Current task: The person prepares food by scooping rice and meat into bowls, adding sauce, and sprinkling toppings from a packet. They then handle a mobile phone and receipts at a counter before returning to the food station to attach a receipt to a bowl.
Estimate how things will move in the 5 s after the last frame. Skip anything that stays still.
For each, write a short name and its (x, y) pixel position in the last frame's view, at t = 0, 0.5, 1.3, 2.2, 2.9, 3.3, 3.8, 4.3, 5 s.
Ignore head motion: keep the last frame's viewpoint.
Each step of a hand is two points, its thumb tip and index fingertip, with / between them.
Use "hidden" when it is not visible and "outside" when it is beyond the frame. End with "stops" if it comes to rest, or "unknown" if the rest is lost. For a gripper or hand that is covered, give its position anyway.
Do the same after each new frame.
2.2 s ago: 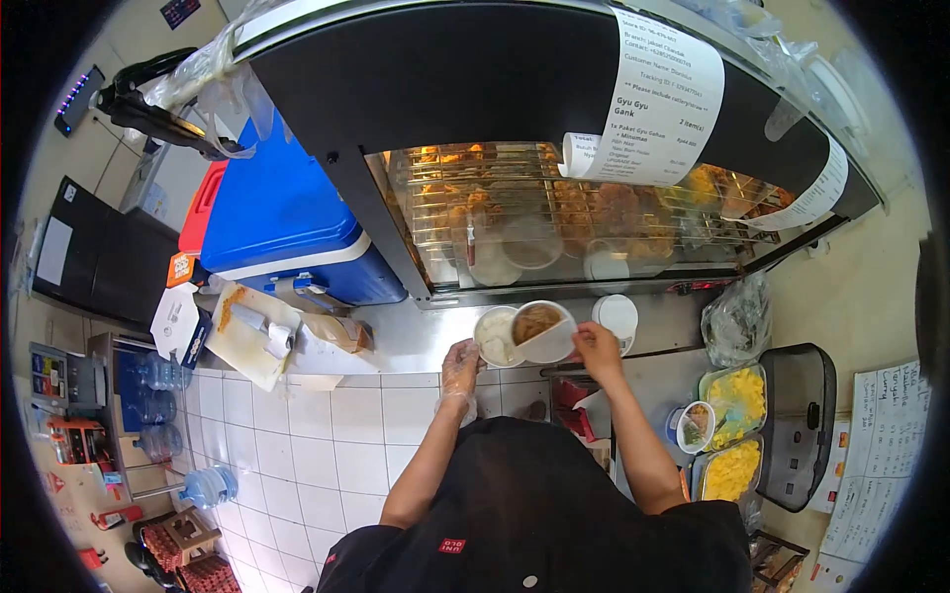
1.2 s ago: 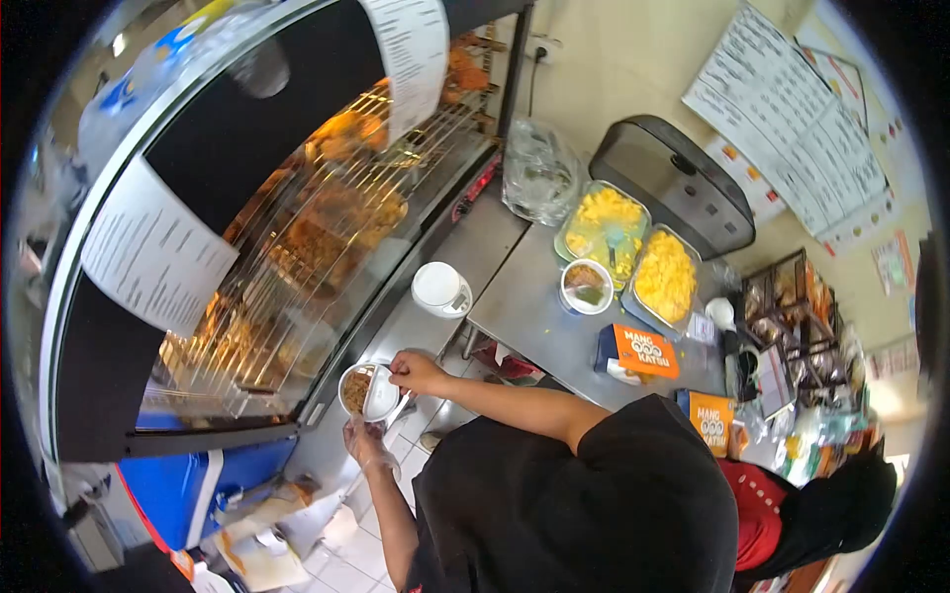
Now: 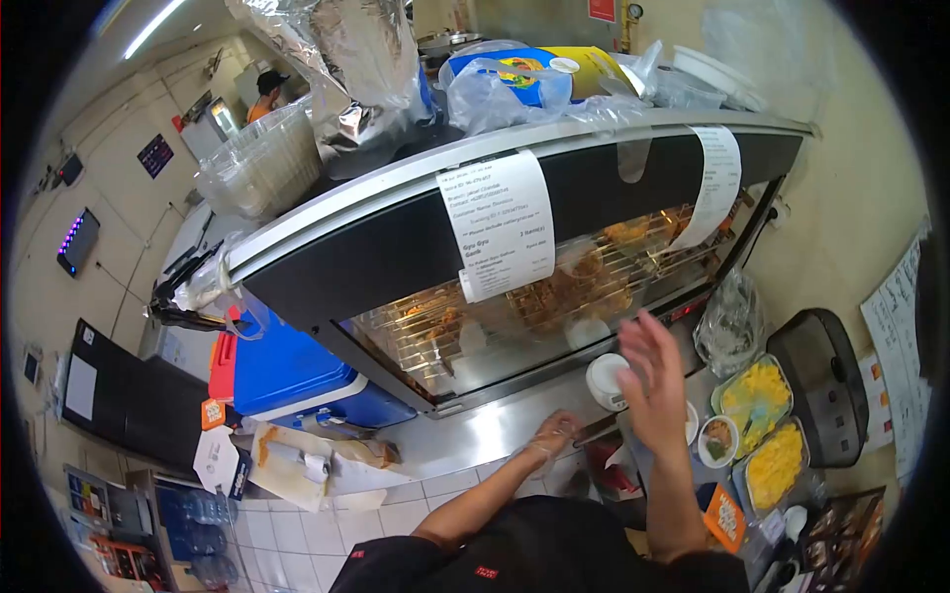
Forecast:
Gyu Gyu order receipt: (502, 225) (526, 300) (634, 468) (669, 474) (649, 466) stops
small green sauce packet: hidden hidden hidden hidden hidden hidden hidden (715, 396) (672, 472)
left hand: (580, 426)/(577, 421) (485, 435)/(489, 432) (568, 528)/(585, 503) (652, 446)/(641, 444) (656, 428)/(648, 424) (643, 424)/(636, 419) (519, 474)/(513, 470) (440, 554)/(438, 556) (488, 510)/(487, 508)
right hand: (621, 373)/(648, 317) (526, 354)/(565, 307) (653, 469)/(693, 450) (648, 501)/(665, 492) (633, 479)/(652, 464) (657, 474)/(670, 459) (738, 343)/(738, 335) (739, 400)/(740, 392) (465, 563)/(470, 563)

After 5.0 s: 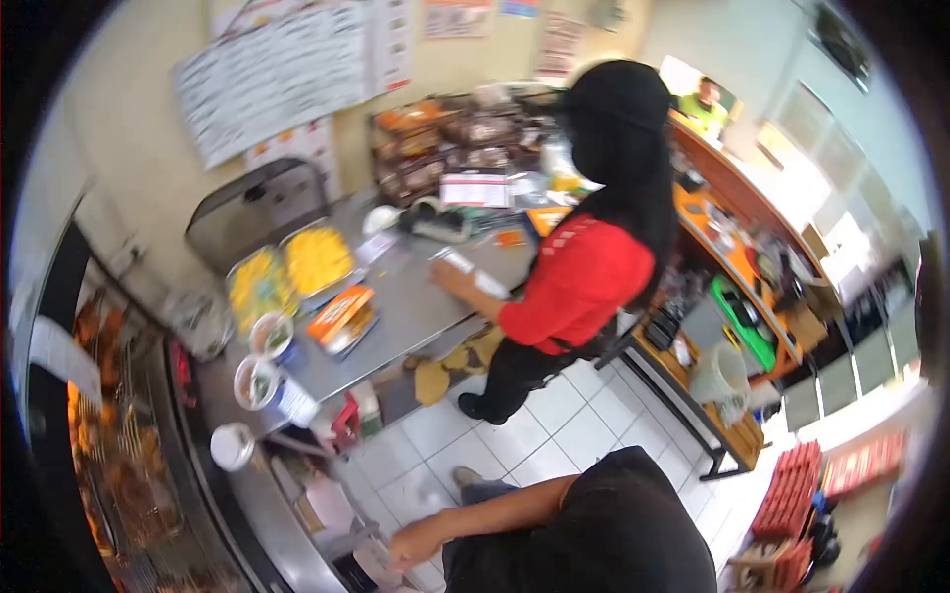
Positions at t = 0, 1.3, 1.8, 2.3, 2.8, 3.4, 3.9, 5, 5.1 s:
shorter Mang Katsu receipt: hidden hidden hidden (703, 156) (698, 166) (695, 155) (701, 149) (713, 128) (711, 126)
longer Mang Katsu receipt: hidden hidden hidden hidden hidden hidden (705, 160) (709, 140) (709, 138)
left hand: (388, 544)/(389, 544) (702, 350)/(696, 349) (679, 242)/(672, 243) (647, 208)/(642, 208) (641, 174)/(636, 173) (644, 172)/(641, 173) (646, 180)/(643, 181) stops
right hand: (405, 569)/(406, 564) (729, 376)/(723, 377) (740, 306)/(742, 306) (694, 170)/(692, 171) (690, 173)/(700, 181) (692, 163)/(695, 161) (696, 162)/(700, 156) (715, 132)/(721, 128) (712, 132)/(717, 126)

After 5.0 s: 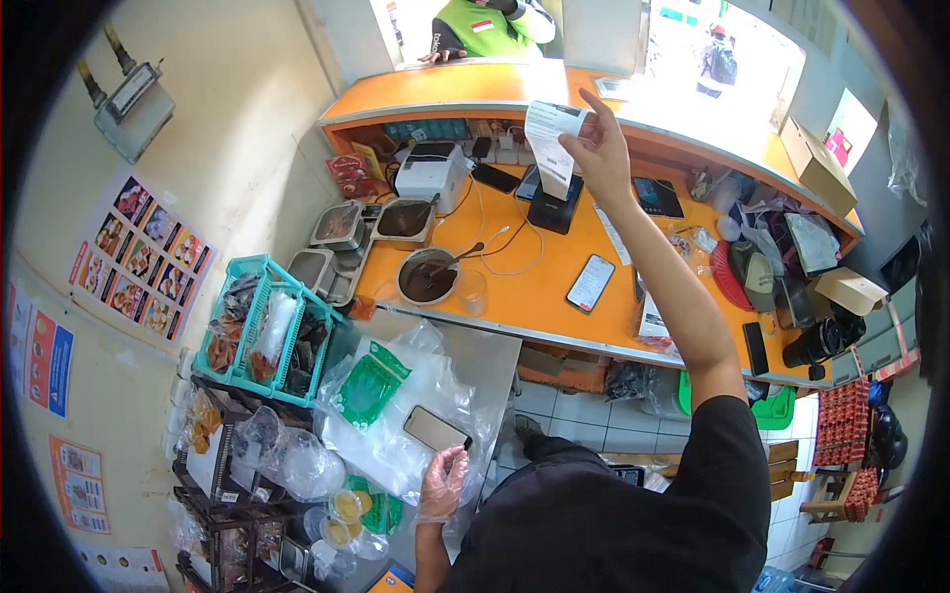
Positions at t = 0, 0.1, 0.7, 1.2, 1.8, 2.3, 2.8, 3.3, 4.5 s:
shorter Mang Katsu receipt: (551, 133) (537, 136) (570, 317) (634, 360) (568, 472) (464, 590) outside hidden hidden
longer Mang Katsu receipt: (557, 178) (551, 177) (554, 241) (595, 277) hidden hidden hidden hidden hidden
left hand: (466, 461)/(461, 450) (467, 460)/(463, 449) (458, 482)/(454, 473) (445, 516)/(436, 507) (457, 507)/(441, 498) (411, 569)/(404, 575) outside unknown
right hand: (562, 137)/(574, 101) (552, 147)/(559, 106) (611, 357)/(606, 349) (648, 411)/(646, 413) (597, 444)/(589, 445) (483, 572)/(454, 558) outside unknown

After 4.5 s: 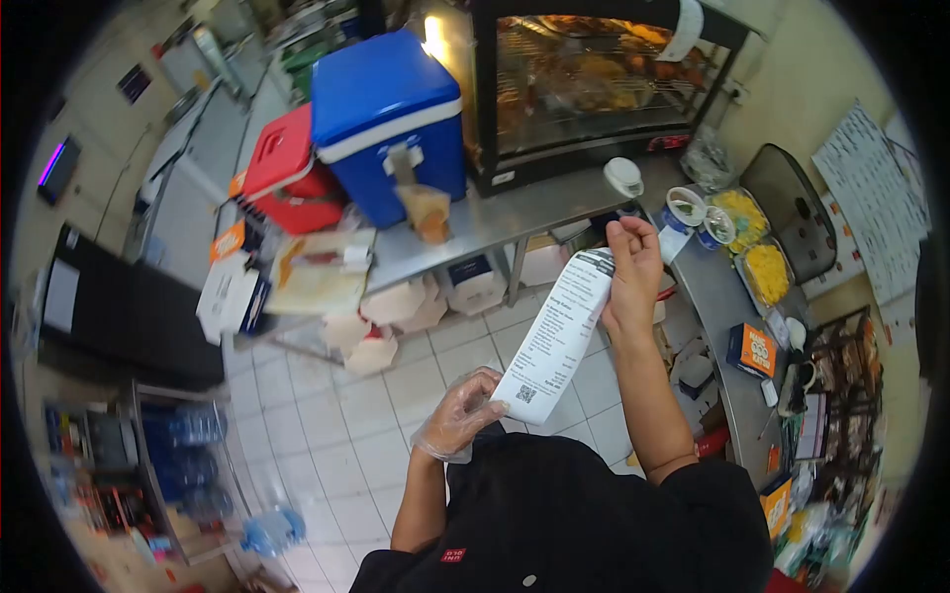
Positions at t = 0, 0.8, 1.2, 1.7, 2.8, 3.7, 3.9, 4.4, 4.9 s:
wings order receipt: (683, 30) (683, 30) (680, 27) (732, 39) stops
shorter Mang Katsu receipt: (557, 334) (523, 229) (559, 201) (579, 195) (585, 163) (602, 178) (602, 184) (604, 179) (602, 188)
left hand: (505, 407)/(497, 405) (505, 237)/(502, 232) (546, 205)/(541, 206) (575, 199)/(568, 202) (565, 168)/(555, 163) (552, 167)/(549, 164) (558, 169)/(555, 169) (557, 173)/(555, 176) (541, 158)/(537, 158)
right hand: (617, 230)/(624, 225) (671, 78)/(670, 77) (698, 5)/outside (745, 31)/(737, 20) (586, 157)/(578, 153) (558, 174)/(560, 180) (558, 181)/(559, 187) (576, 181)/(563, 178) (573, 166)/(567, 174)

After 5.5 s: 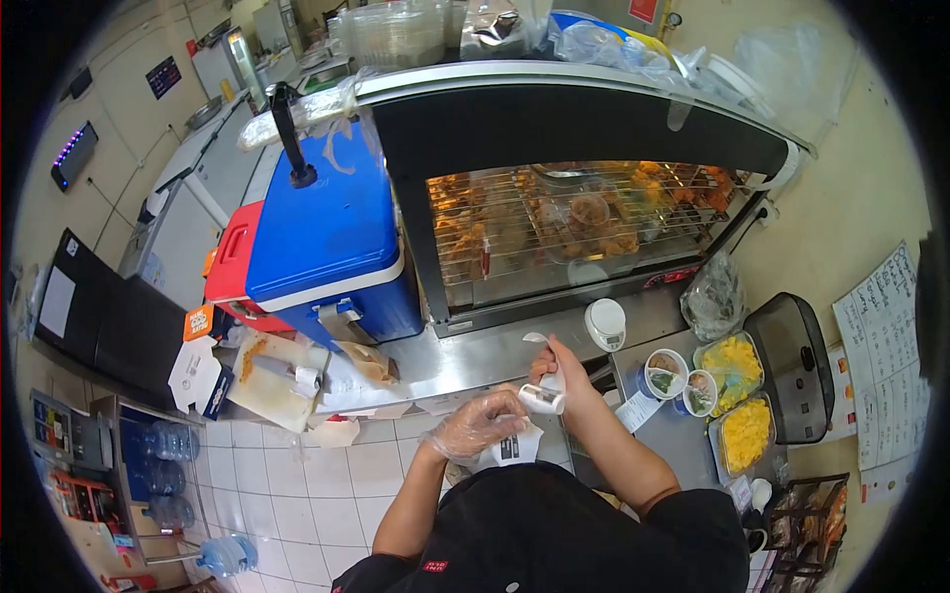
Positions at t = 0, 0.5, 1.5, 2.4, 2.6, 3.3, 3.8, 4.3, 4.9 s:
shorter Mang Katsu receipt: (543, 388) (529, 380) (730, 306) (766, 182) (765, 179) (769, 180) (765, 176) stops
longer Mang Katsu receipt: (515, 445) (497, 415) (671, 360) (759, 257) (755, 254) (761, 258) (757, 260) (756, 261) (752, 252)
left hand: (525, 426)/(521, 424) (503, 386)/(501, 384) (687, 339)/(681, 336) (766, 238)/(756, 234) (761, 235)/(752, 233) (765, 237)/(758, 236) (762, 241)/(755, 238) (761, 241)/(754, 240) (754, 234)/(746, 232)
right hand: (551, 334)/(546, 349) (580, 341)/(589, 322) (738, 298)/(741, 291) (766, 137)/(777, 139) (765, 138)/(773, 131) (763, 141)/(770, 135) (761, 134)/(769, 127) (758, 144)/(761, 129) (784, 148)/(772, 131)

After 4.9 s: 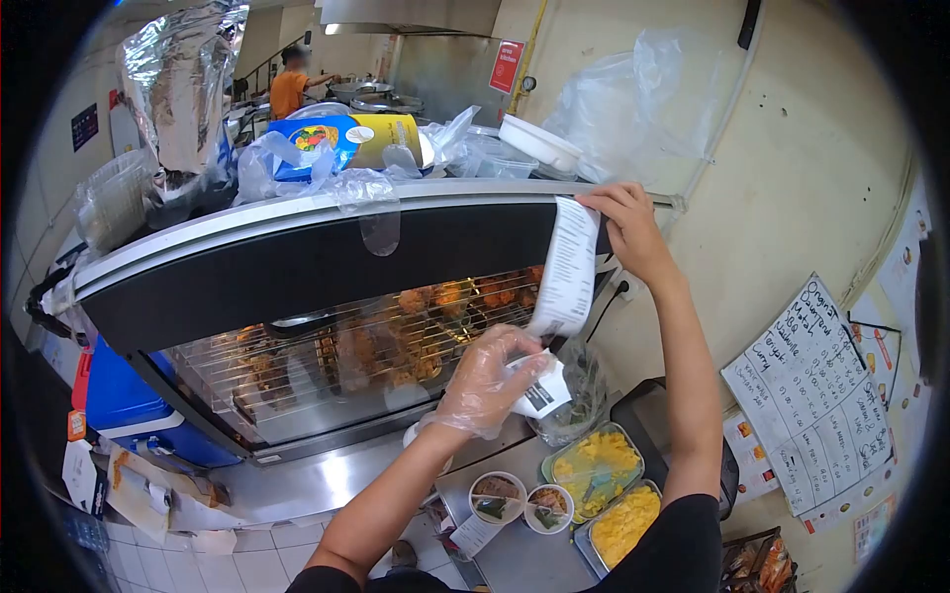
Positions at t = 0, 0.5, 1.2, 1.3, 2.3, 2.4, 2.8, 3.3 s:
shorter Mang Katsu receipt: (567, 268) (598, 228) (536, 250) stops
longer Mang Katsu receipt: (540, 388) (446, 439) (245, 478) (231, 467) (185, 406) (183, 409) (168, 413) (169, 405)
left hand: (542, 364)/(533, 361) (444, 411)/(438, 405) (255, 490)/(259, 466) (250, 510)/(255, 475) (245, 554)/(264, 493) (231, 556)/(261, 493) (203, 539)/(225, 479) (204, 534)/(204, 474)
right hand: (611, 219)/(589, 200) (627, 233)/(608, 199) (262, 451)/(270, 460) (234, 423)/(244, 433) (164, 297)/(139, 275) (164, 295)/(140, 272) stops

